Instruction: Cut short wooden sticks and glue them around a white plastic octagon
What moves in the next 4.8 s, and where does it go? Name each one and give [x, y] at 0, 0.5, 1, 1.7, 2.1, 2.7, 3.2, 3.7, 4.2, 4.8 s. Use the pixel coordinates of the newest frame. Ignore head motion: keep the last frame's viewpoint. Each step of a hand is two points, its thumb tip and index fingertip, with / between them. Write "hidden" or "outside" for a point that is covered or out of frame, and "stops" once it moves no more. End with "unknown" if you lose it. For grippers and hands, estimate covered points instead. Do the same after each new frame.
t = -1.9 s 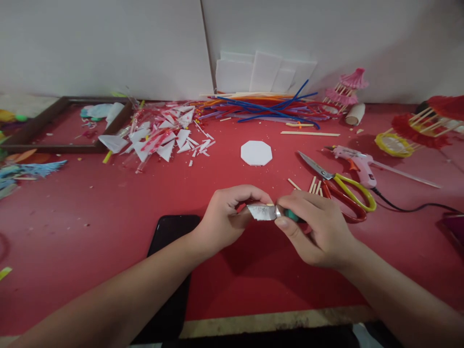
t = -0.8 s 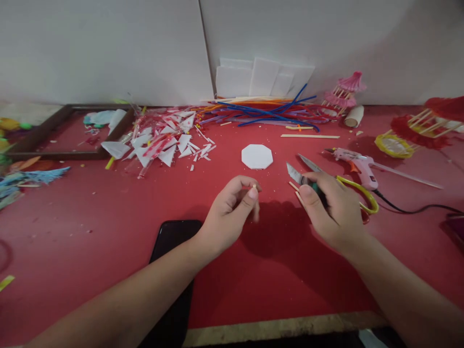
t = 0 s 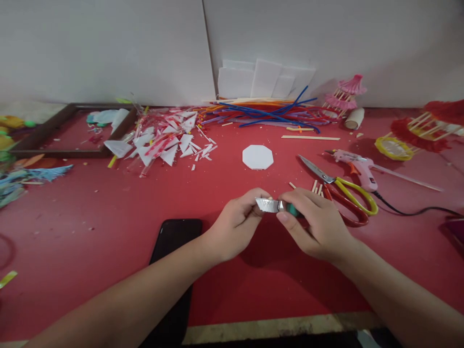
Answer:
utility knife with teal and black handle: [289, 208] [287, 214] [289, 214] [288, 215] [287, 212] [328, 187] [292, 214] stops
short wooden stick: [270, 198] [269, 204] [270, 205] [269, 206] [266, 203] [269, 207] [270, 204] [272, 206] [271, 207] [269, 209]
left hand: [265, 207]/[273, 212] [275, 215]/[274, 221] [279, 213]/[274, 220] [262, 220]/[267, 225] [262, 218]/[266, 221] [272, 207]/[267, 229] [273, 209]/[269, 214] [277, 215]/[267, 217] [274, 213]/[269, 218] [275, 216]/[260, 219]
right hand: [280, 214]/[279, 207] [277, 220]/[276, 213] [280, 220]/[277, 213] [275, 221]/[282, 220] [274, 216]/[279, 214] [317, 188]/[317, 194] [279, 219]/[284, 220] [277, 223]/[282, 223] [276, 225]/[283, 225] [280, 223]/[285, 219]

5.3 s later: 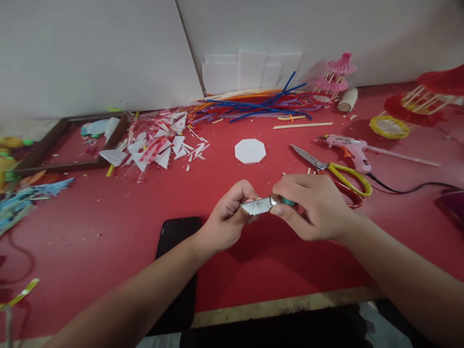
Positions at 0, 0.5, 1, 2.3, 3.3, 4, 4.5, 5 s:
utility knife with teal and black handle: [286, 201] [295, 191] [281, 209] [280, 207] [281, 210] [282, 205] [312, 166] [345, 170]
short wooden stick: [258, 199] [260, 204] [262, 202] [259, 203] [261, 204] [252, 216] [253, 192] [235, 177]
left hand: [263, 207]/[252, 208] [261, 205]/[256, 212] [262, 205]/[262, 211] [257, 207]/[258, 211] [259, 208]/[259, 212] [260, 213]/[257, 221] [252, 192]/[257, 201] [239, 173]/[243, 185]
right hand: [271, 209]/[277, 205] [282, 196]/[285, 197] [269, 217]/[277, 215] [268, 216]/[276, 215] [269, 220]/[277, 219] [279, 196]/[287, 201] [296, 167]/[303, 158] [343, 183]/[342, 170]

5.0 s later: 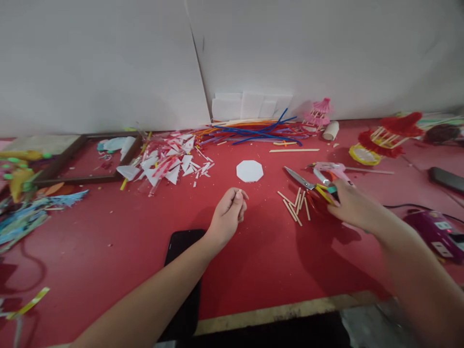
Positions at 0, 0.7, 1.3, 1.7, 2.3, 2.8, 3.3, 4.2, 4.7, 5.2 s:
utility knife with teal and black handle: [331, 190] [312, 163] [299, 145] stops
short wooden stick: [239, 194] [242, 216] [241, 209] [238, 208] [240, 210] [243, 212] hidden hidden hidden hidden
bunch of short wooden sticks: [294, 206] [294, 206] [294, 206] [294, 206] [284, 196] [284, 191] [245, 197] [247, 208] [239, 207] [212, 180]
short wooden stick: [307, 209] [307, 209] [307, 209] [307, 209] [307, 209] [307, 209] [307, 209] [266, 207] hidden hidden
left hand: [243, 191]/[245, 202] [248, 206]/[245, 208] [241, 202]/[236, 198] [239, 201]/[235, 198] [240, 201]/[236, 199] [240, 200]/[240, 196] [238, 191]/[251, 192] [241, 192]/[248, 192] [240, 184]/[243, 191] [238, 175]/[228, 180]

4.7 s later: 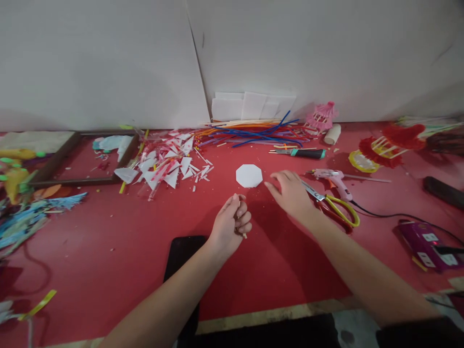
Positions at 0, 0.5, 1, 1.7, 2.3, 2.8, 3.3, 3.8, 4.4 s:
white plastic octagon: [249, 176] [254, 172] [270, 203] [303, 267] [241, 217] [263, 181] [258, 221] [246, 199] [233, 175]
bunch of short wooden sticks: [240, 220] [215, 199] [217, 202] [219, 206] [184, 191] [173, 190] [184, 191] [186, 189] [185, 183]
left hand: [241, 193]/[243, 201] [240, 190]/[229, 192] unknown
right hand: [266, 185]/[268, 181] [251, 169]/[256, 163] [274, 265]/[280, 220] [301, 256]/[302, 252] [248, 214]/[252, 214] [267, 197]/[263, 185] [250, 211]/[256, 214] unknown

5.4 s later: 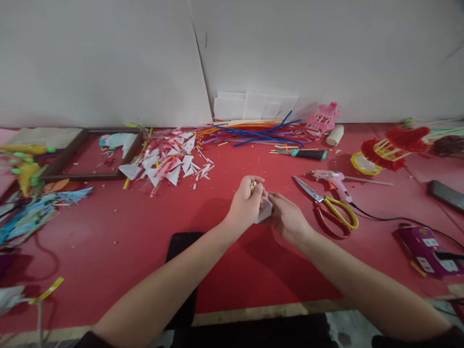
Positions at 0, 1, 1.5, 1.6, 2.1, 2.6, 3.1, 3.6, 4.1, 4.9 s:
white plastic octagon: [262, 208] hidden hidden hidden [264, 191] [291, 177] [298, 144] [276, 140] [280, 136] [270, 147]
bunch of short wooden sticks: [253, 186] hidden hidden hidden [277, 183] [303, 177] [312, 143] [289, 140] [292, 136] [282, 146]
left hand: [262, 185]/[263, 184] [254, 174]/[267, 176] [272, 184]/[262, 172] [276, 185]/[264, 173] [296, 250]/[288, 211] [250, 190]/[251, 174] [250, 188]/[238, 167] [313, 231]/[308, 201] [258, 171]/[250, 151] [214, 159]/[213, 149]

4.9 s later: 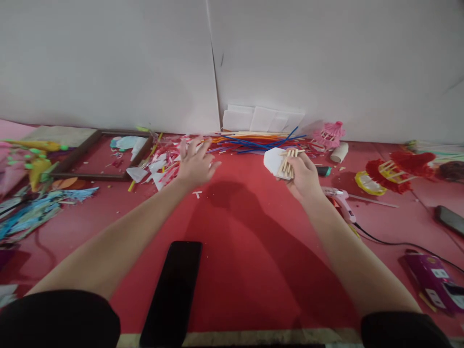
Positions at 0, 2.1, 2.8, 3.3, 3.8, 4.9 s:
white plastic octagon: [278, 162] [259, 220] [259, 220] [259, 220] [259, 220] [264, 207]
bunch of short wooden sticks: [289, 162] [223, 202] stops
left hand: [221, 168]/[220, 158] [241, 133]/[250, 112] unknown

